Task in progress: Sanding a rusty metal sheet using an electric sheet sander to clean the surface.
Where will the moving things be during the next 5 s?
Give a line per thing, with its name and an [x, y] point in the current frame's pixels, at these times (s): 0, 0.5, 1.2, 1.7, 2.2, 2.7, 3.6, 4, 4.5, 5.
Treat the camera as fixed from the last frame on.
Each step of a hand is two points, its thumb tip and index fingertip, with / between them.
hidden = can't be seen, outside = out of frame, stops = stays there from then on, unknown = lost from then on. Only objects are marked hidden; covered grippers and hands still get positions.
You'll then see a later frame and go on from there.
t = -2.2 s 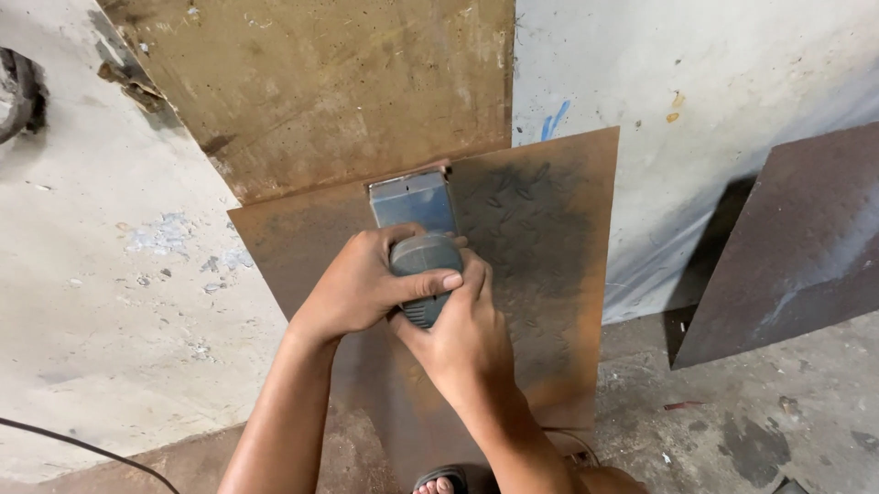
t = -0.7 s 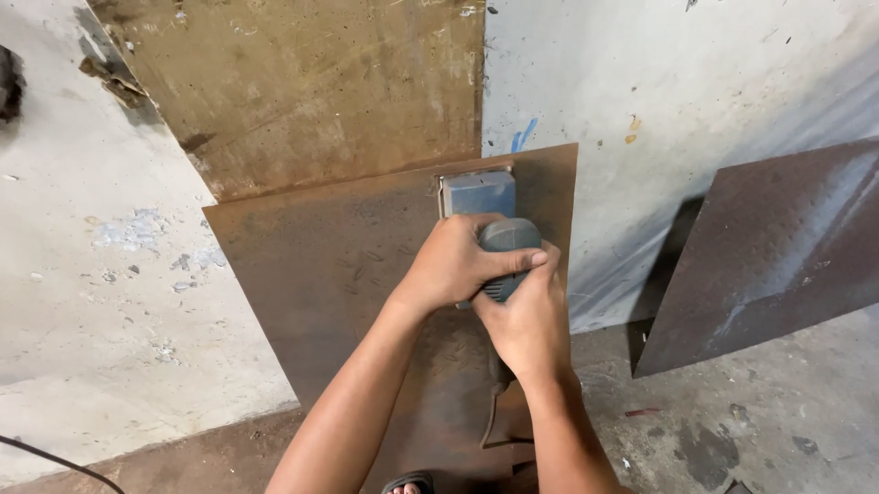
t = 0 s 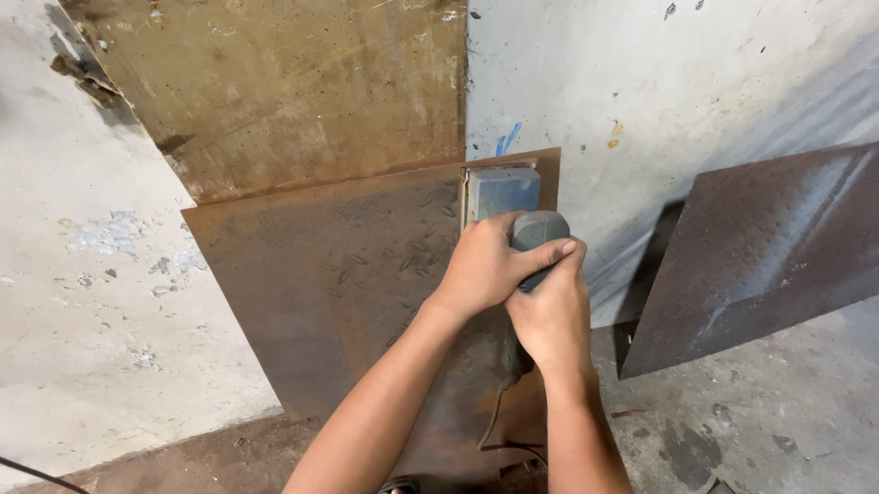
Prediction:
blue-gray electric sheet sander: [516, 224] [508, 216] [482, 229] [458, 233] [490, 227] [538, 217] [537, 225] [535, 228] [540, 223] [544, 221]
left hand: [579, 254]/[547, 235] [568, 242]/[543, 225] [541, 257]/[515, 241] [514, 258]/[494, 243] [550, 249]/[524, 237] [578, 237]/[563, 224] [417, 276]/[422, 241] [416, 299]/[419, 258] [416, 310]/[420, 266] [416, 314]/[419, 267]
right hand: [504, 270]/[553, 248] [498, 261]/[550, 237] [482, 286]/[527, 246] [450, 292]/[498, 252] [483, 280]/[529, 248] [523, 255]/[571, 235] [531, 233]/[619, 194] [527, 240]/[612, 199] [530, 236]/[615, 192] [538, 240]/[617, 191]

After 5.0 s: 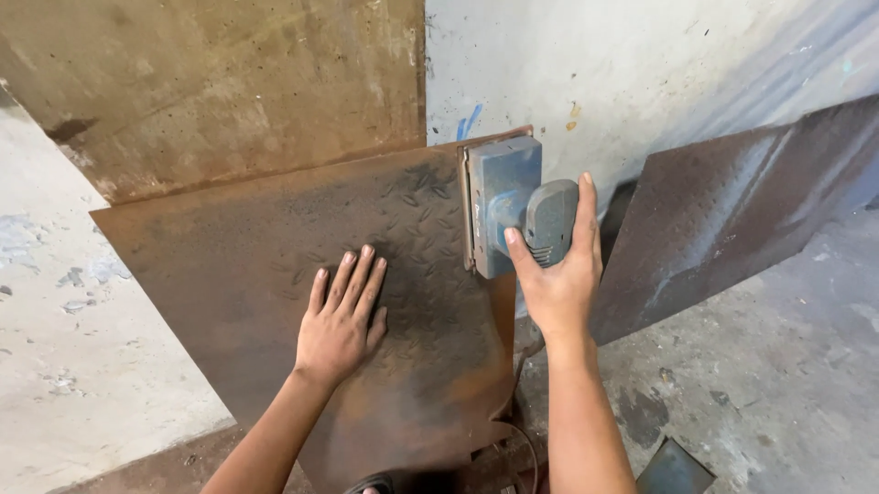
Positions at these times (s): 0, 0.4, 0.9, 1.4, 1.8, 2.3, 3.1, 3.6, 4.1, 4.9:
blue-gray electric sheet sander: [516, 209] [541, 197] [557, 192] [533, 211] [540, 235] [538, 245] [522, 267] [535, 256] [539, 247] [527, 249]
right hand: [510, 229]/[589, 176] [543, 209]/[622, 162] [550, 205]/[634, 159] [529, 226]/[604, 181] [537, 249]/[600, 224] [534, 256]/[596, 236] [517, 288]/[576, 267] [531, 270]/[587, 253] [538, 254]/[595, 241] [521, 265]/[577, 248]

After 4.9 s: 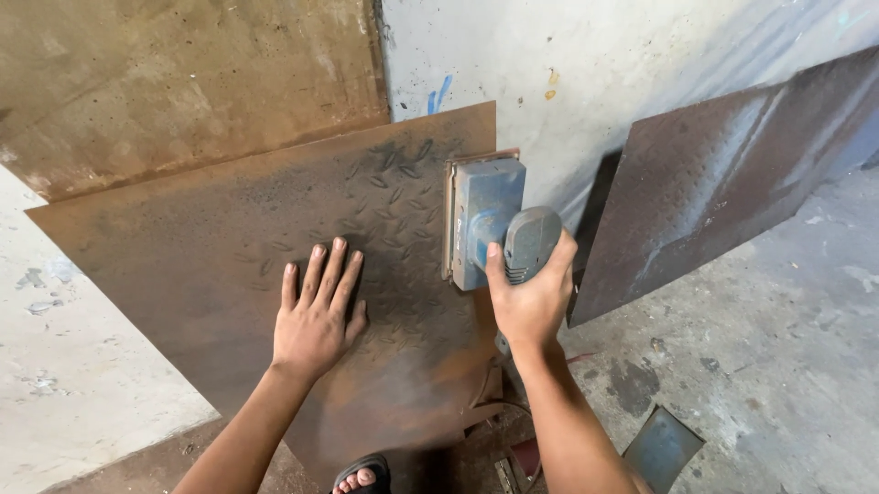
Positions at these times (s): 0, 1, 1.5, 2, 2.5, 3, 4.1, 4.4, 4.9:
blue-gray electric sheet sander: [500, 228] [480, 247] [465, 238] [485, 247] [482, 226] [477, 249] [487, 256] [501, 236] [480, 249]
right hand: [494, 244]/[552, 224] [474, 275]/[531, 245] [457, 268]/[518, 235] [480, 275]/[538, 244] [475, 252]/[538, 217] [469, 281]/[527, 245] [481, 286]/[537, 251] [496, 261]/[555, 230] [471, 278]/[529, 244]

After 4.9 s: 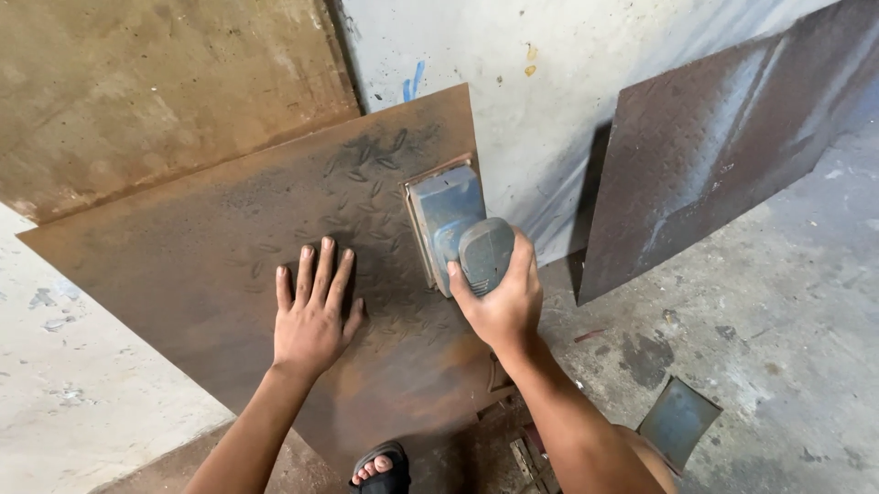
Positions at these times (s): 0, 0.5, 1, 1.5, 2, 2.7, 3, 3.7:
blue-gray electric sheet sander: [459, 235] [491, 219] [479, 217] [498, 216] [502, 208] [501, 203] [499, 204] [552, 255]
left hand: [358, 303]/[350, 253] [358, 306]/[351, 254] [359, 308]/[351, 254] [359, 308]/[352, 254] [357, 308]/[351, 255] [357, 307]/[352, 254] [357, 307]/[351, 254] [392, 323]/[371, 285]
right hand: [453, 264]/[508, 226] [486, 240]/[543, 209] [472, 234]/[529, 207] [496, 226]/[552, 211] [511, 216]/[559, 205] [500, 212]/[562, 197] [500, 212]/[556, 197] [560, 270]/[620, 241]

